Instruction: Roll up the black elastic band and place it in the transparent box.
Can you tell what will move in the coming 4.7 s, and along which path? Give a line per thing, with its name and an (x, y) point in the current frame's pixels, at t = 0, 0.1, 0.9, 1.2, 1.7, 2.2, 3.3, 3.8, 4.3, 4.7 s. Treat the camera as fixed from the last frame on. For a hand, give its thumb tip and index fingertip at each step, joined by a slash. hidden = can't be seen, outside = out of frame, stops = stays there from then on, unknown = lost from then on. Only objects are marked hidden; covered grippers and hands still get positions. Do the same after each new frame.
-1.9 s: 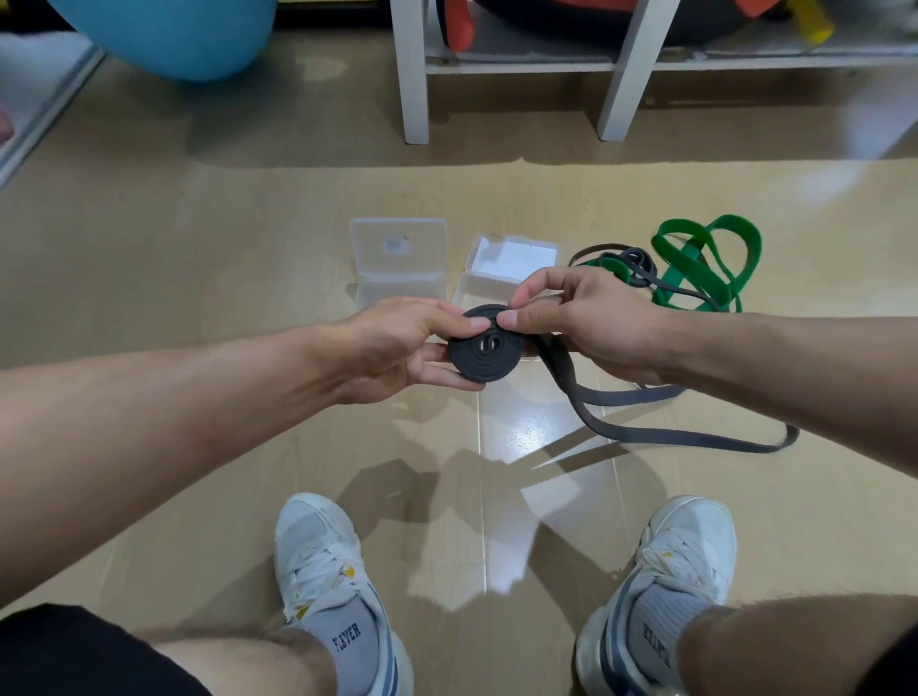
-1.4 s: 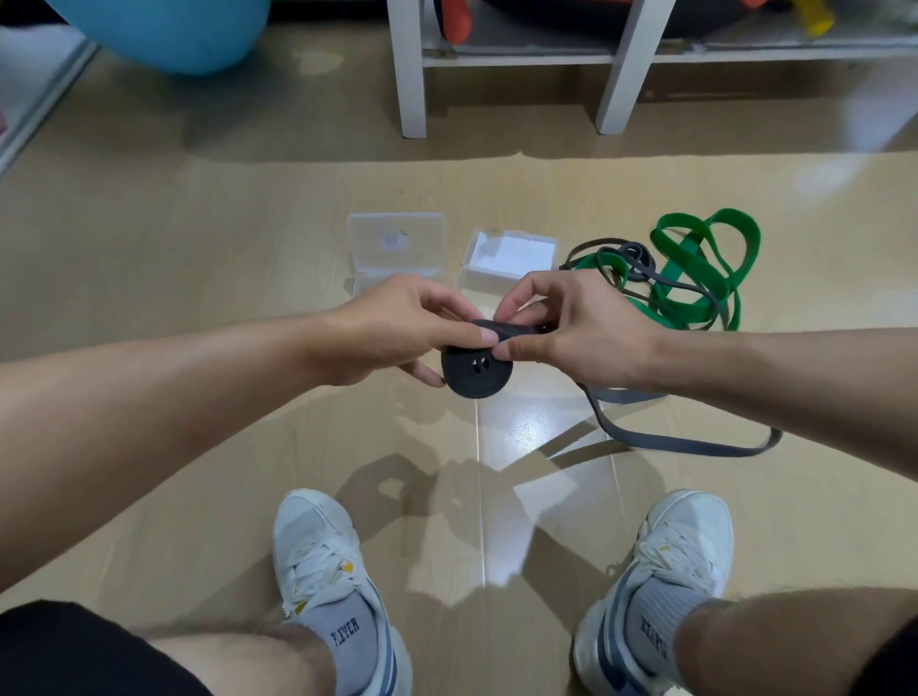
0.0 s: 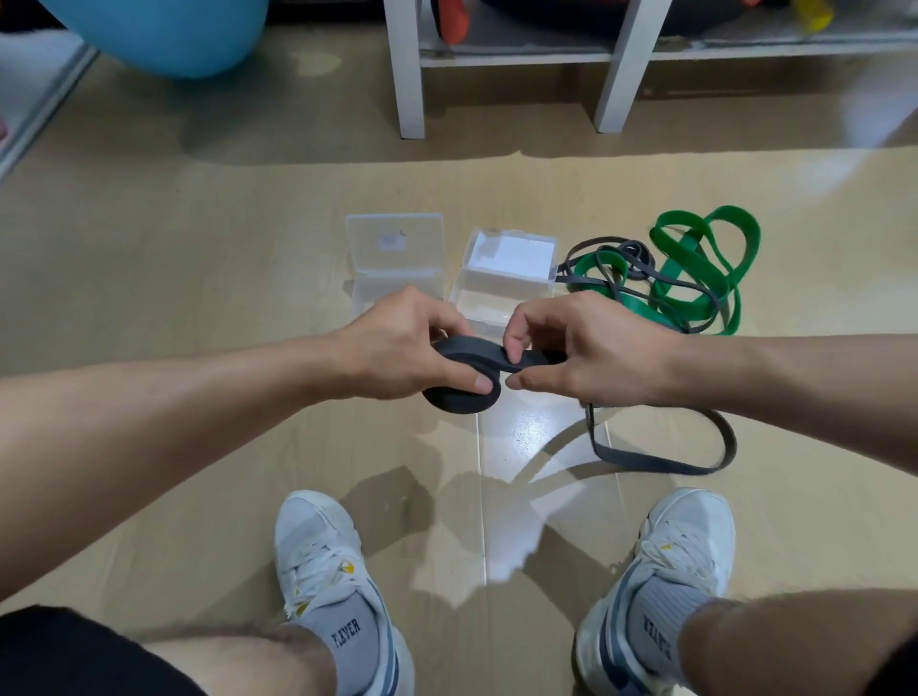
wide black elastic band: (466, 373) (459, 358) (486, 326) (502, 333) (501, 332) (490, 326) (492, 367) (490, 367) (484, 340) (488, 354)
left hand: (488, 384)/(478, 370) (477, 375)/(473, 359) (498, 322)/(506, 307) (486, 331)/(489, 325) (497, 319)/(498, 327) (483, 309)/(488, 317) (496, 371)/(488, 348) (495, 363)/(485, 346) (479, 333)/(480, 326) (490, 346)/(488, 336)
right hand: (506, 382)/(516, 364) (513, 362)/(522, 342) (516, 344)/(541, 323) (530, 324)/(532, 301) (517, 309)/(536, 286) (503, 313)/(528, 298) (503, 361)/(528, 333) (499, 369)/(541, 331) (501, 347)/(527, 315) (495, 355)/(526, 321)

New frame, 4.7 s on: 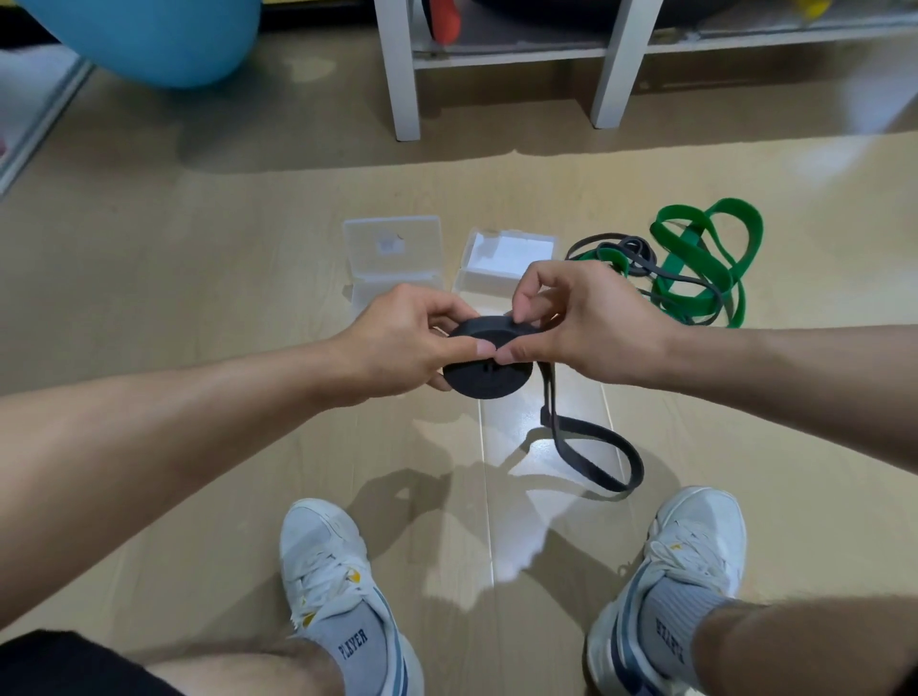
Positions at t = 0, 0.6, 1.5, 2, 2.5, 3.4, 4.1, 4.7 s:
left hand: (489, 350)/(488, 340) (479, 343)/(480, 331) (484, 369)/(471, 354) (480, 358)/(456, 347) (492, 379)/(477, 363) (481, 370)/(476, 341) (470, 369)/(477, 345) (466, 375)/(453, 360)

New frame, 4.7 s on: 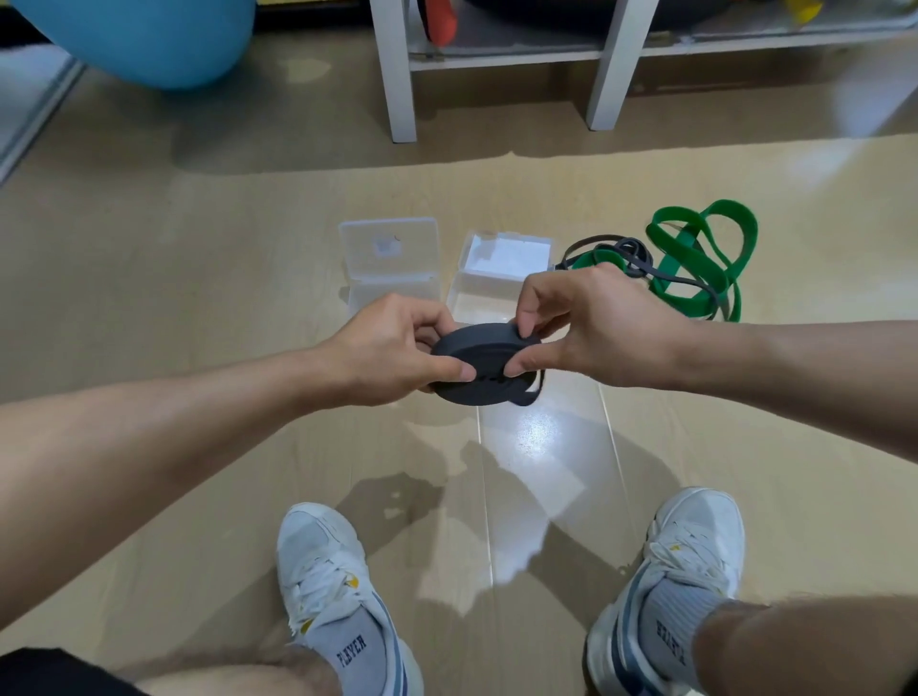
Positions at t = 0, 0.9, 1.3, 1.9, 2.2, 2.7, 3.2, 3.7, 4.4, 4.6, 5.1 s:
wide black elastic band: (485, 364) (480, 375) (481, 376) (475, 377) (482, 371) (481, 375) (481, 354) (477, 352) (425, 266) (434, 261) (412, 326)
transparent box with small lid sticker: (390, 267) (390, 267) (390, 267) (390, 267) (390, 267) (390, 267) (390, 267) (390, 267) (390, 267) (390, 267) (390, 310)
left hand: (466, 378)/(452, 363) (477, 379)/(466, 372) (468, 384)/(468, 375) (473, 390)/(476, 378) (467, 379)/(478, 369) (472, 378)/(480, 365) (465, 347)/(476, 350) (462, 339)/(476, 347) (399, 255)/(409, 284) (364, 305)/(363, 287) (405, 379)/(407, 384)
right hand: (508, 371)/(533, 335) (504, 366)/(511, 339) (499, 378)/(511, 349) (507, 381)/(527, 355) (505, 354)/(518, 328) (510, 343)/(505, 323) (524, 313)/(515, 295) (501, 335)/(502, 292) (428, 248)/(431, 222) (432, 247)/(433, 221) (413, 317)/(414, 291)

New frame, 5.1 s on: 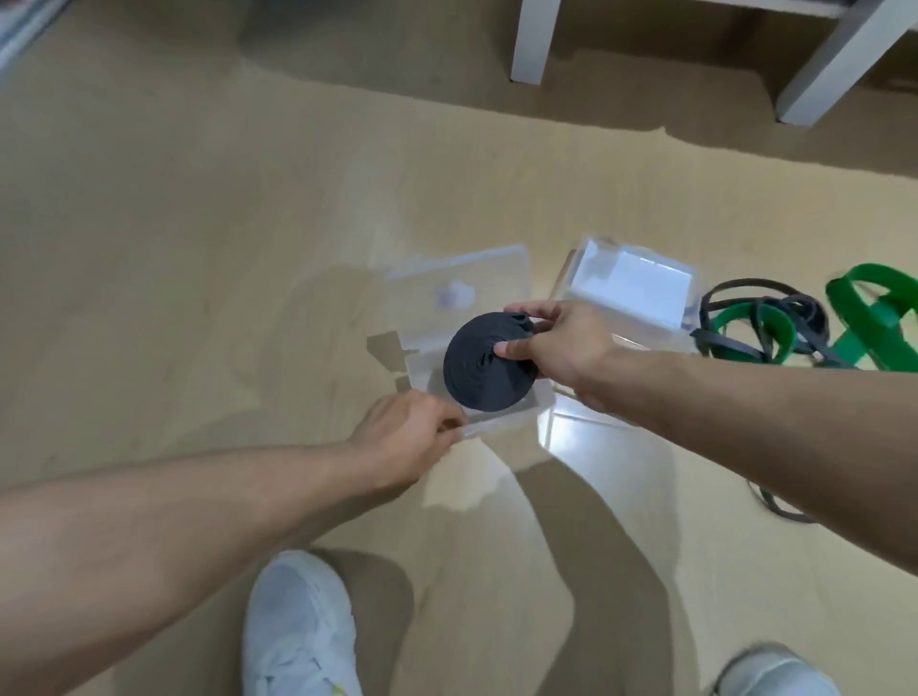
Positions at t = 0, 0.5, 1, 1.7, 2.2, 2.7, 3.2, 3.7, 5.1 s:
wide black elastic band: (489, 362) (493, 397) (483, 381) (472, 389) (472, 390) (477, 395) (480, 406) stops
transparent box with small lid sticker: (466, 333) (470, 353) (472, 340) (477, 342) (481, 345) (488, 353) (496, 360) stops
left hand: (461, 427)/(460, 429) (448, 440)/(434, 457) (480, 428)/(397, 338) (487, 433)/(424, 352) (486, 431)/(430, 357) (486, 432)/(436, 359) (483, 445)/(444, 370) (484, 446)/(443, 367) (497, 457)/(417, 348)
right hand: (495, 350)/(504, 313) (499, 380)/(518, 356) (495, 365)/(509, 346) (486, 376)/(483, 372) (485, 432)/(483, 386) (485, 427)/(488, 397) (496, 443)/(509, 413) (492, 449)/(496, 406) (520, 418)/(509, 393)

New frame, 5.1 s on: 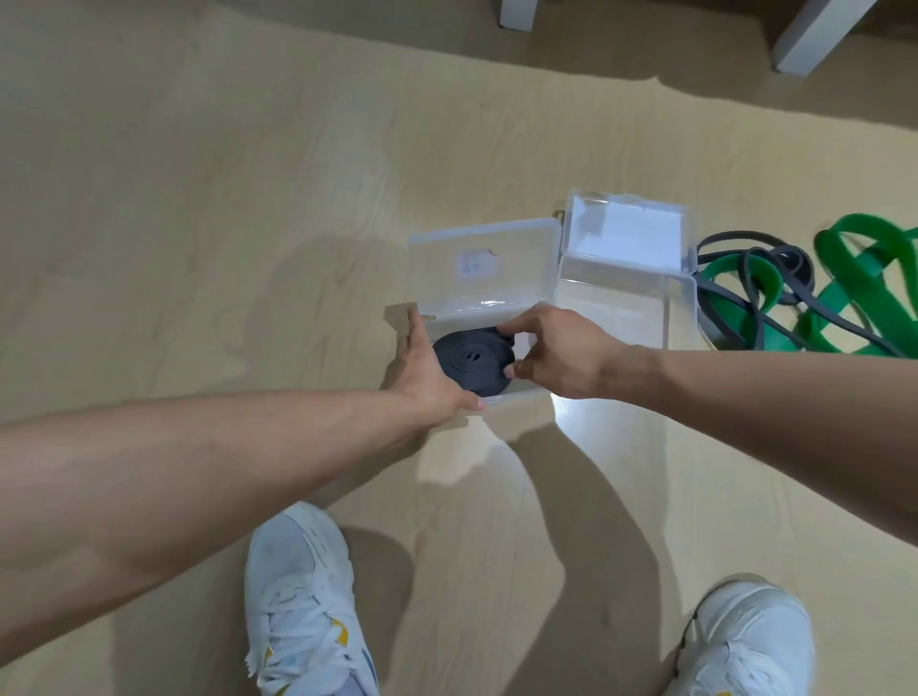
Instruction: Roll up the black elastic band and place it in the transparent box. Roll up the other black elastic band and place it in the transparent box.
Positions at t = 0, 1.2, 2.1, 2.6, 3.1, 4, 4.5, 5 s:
wide black elastic band: (473, 360) (467, 299) stops
thin black elastic band: (760, 294) (812, 326) outside hidden (754, 633) (696, 564) outside outside
transparent box with small lid sticker: (485, 314) (498, 265) stops
left hand: (488, 407)/(406, 302) (635, 361)/(659, 310) outside unknown
right hand: (509, 366)/(499, 344) (756, 361)/(764, 340) outside outside/(752, 349) (785, 584)/(807, 553) (859, 447)/(884, 470) unknown

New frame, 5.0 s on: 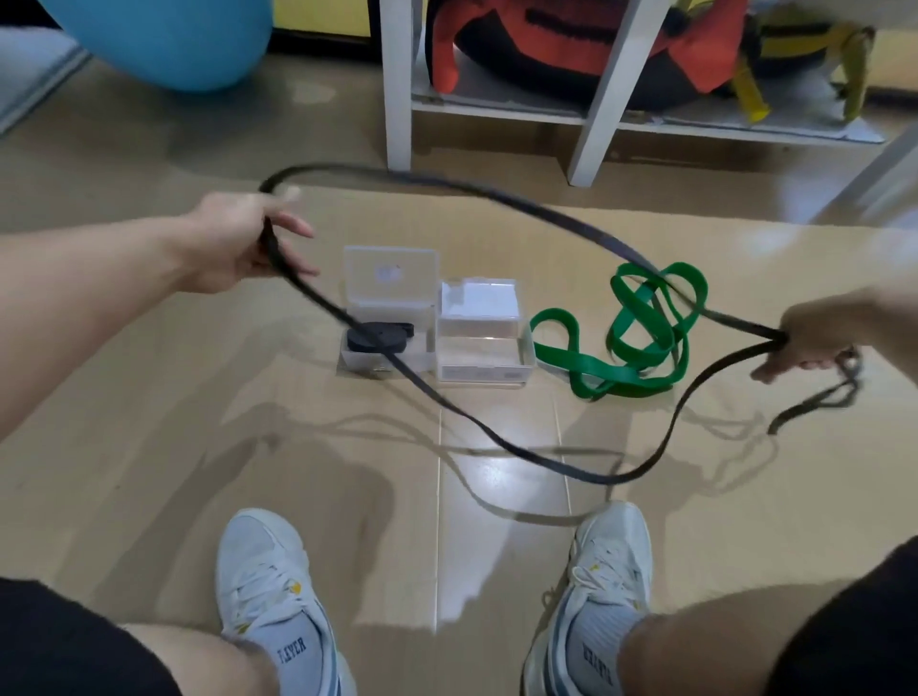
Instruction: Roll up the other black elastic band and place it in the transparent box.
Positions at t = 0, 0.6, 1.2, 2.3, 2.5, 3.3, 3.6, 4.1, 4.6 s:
thin black elastic band: (538, 212) (524, 301) (495, 394) (496, 366) (508, 388) (497, 377) (506, 385) (467, 396) (462, 393)
left hand: (301, 207)/(306, 236) (276, 320)/(255, 320) (423, 337)/(434, 314) (401, 327)/(414, 319) (419, 330)/(418, 331) (409, 315)/(412, 303) (398, 294)/(404, 280) (405, 311)/(412, 295) (427, 323)/(433, 330)
right hand: (759, 400)/(816, 385) (754, 350)/(800, 358) (439, 376)/(431, 343) (433, 297)/(426, 275) (431, 299)/(424, 282) (428, 308)/(415, 283) (429, 299)/(412, 269) (419, 307)/(423, 284) (433, 323)/(410, 315)

